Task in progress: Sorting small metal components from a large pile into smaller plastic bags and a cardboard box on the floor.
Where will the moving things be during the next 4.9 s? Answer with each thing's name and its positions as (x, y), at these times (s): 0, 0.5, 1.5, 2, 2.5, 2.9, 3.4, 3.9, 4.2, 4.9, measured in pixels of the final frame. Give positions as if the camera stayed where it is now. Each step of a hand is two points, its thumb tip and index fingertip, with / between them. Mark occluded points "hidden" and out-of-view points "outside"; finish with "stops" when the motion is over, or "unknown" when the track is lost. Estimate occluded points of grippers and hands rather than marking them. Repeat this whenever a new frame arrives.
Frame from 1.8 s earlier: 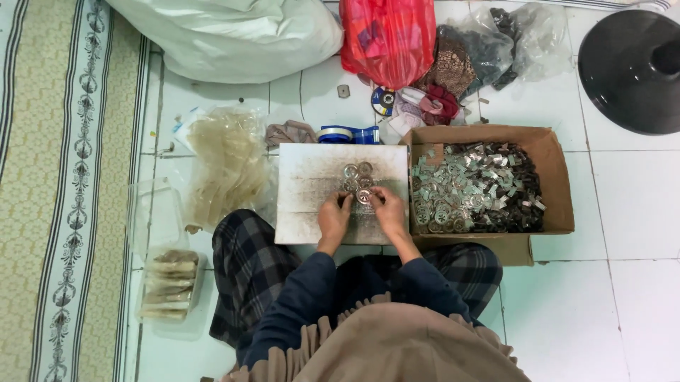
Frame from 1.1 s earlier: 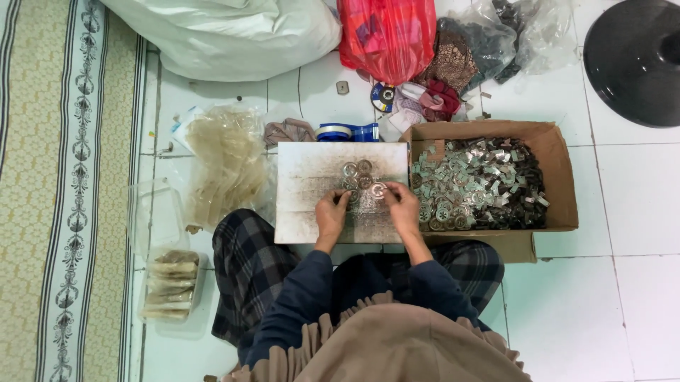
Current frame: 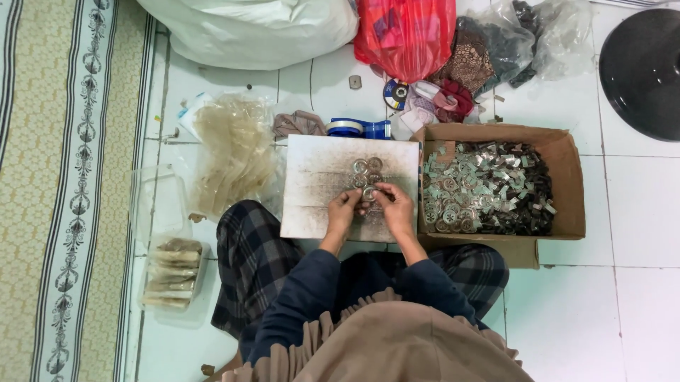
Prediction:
round silver metal buckle: hidden hidden (455, 186) (456, 187) (456, 189) (373, 198) (377, 202) stops
round silver metal buckle: hidden hidden hidden hidden (435, 207) (357, 194) (358, 197) stops
left hand: (359, 191)/(361, 195) (354, 191)/(354, 191) (435, 188)/(434, 182) (434, 179)/(434, 179) (442, 209)/(442, 204) (361, 196)/(357, 191) (376, 192)/(376, 181) (429, 199)/(427, 204) (425, 196)/(424, 200) (434, 197)/(435, 181)
right hand: (374, 193)/(376, 185) (384, 189)/(386, 184) (462, 191)/(465, 180) (450, 194)/(455, 180) (459, 191)/(464, 186) (378, 200)/(381, 195) (403, 191)/(403, 184) (446, 202)/(441, 192) (447, 206)/(439, 197) (468, 192)/(468, 190)

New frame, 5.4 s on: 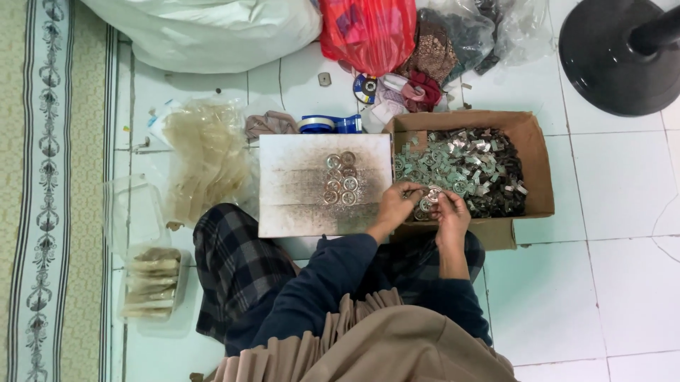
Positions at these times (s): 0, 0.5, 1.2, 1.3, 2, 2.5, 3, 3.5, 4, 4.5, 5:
round silver metal buckle: (433, 197) (359, 210) (351, 220) (351, 220) (351, 220) (351, 220) (351, 220) (351, 220) (351, 220) (358, 211) (359, 206)
round silver metal buckle: (423, 198) (340, 211) (344, 220) stops
small clear plastic bag: hidden hidden hidden hidden (188, 210) (207, 214) (289, 211) (294, 220) stops
left hand: (422, 193)/(422, 189) (343, 212)/(343, 207) (269, 205)/(273, 197) (235, 206)/(237, 197) (222, 207)/(218, 206) (194, 209)/(193, 203) (330, 238)/(317, 219) (327, 237)/(320, 230) (323, 240)/(321, 236) (317, 226)/(318, 219) (321, 217)/(322, 212)
right hand: (442, 194)/(443, 191) (364, 209)/(365, 205) (287, 199)/(286, 194) (262, 202)/(257, 197) (227, 219)/(207, 196) (296, 218)/(295, 213) (325, 213)/(328, 214) (327, 221)/(339, 225) (343, 244)/(350, 244) (357, 215)/(364, 202) (358, 207)/(364, 201)

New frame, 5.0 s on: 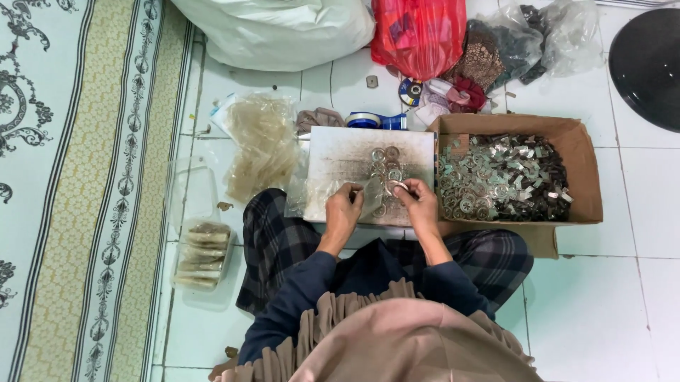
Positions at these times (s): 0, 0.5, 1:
round silver metal buckle: (396, 188) (389, 201) (381, 190)
small clear plastic bag: (336, 195) (350, 181) (354, 181)
left hand: (360, 194)/(361, 190) (338, 176)/(341, 171) (343, 180)/(345, 173)
right hand: (394, 190)/(400, 185) (378, 204)/(387, 193) (377, 195)/(378, 175)

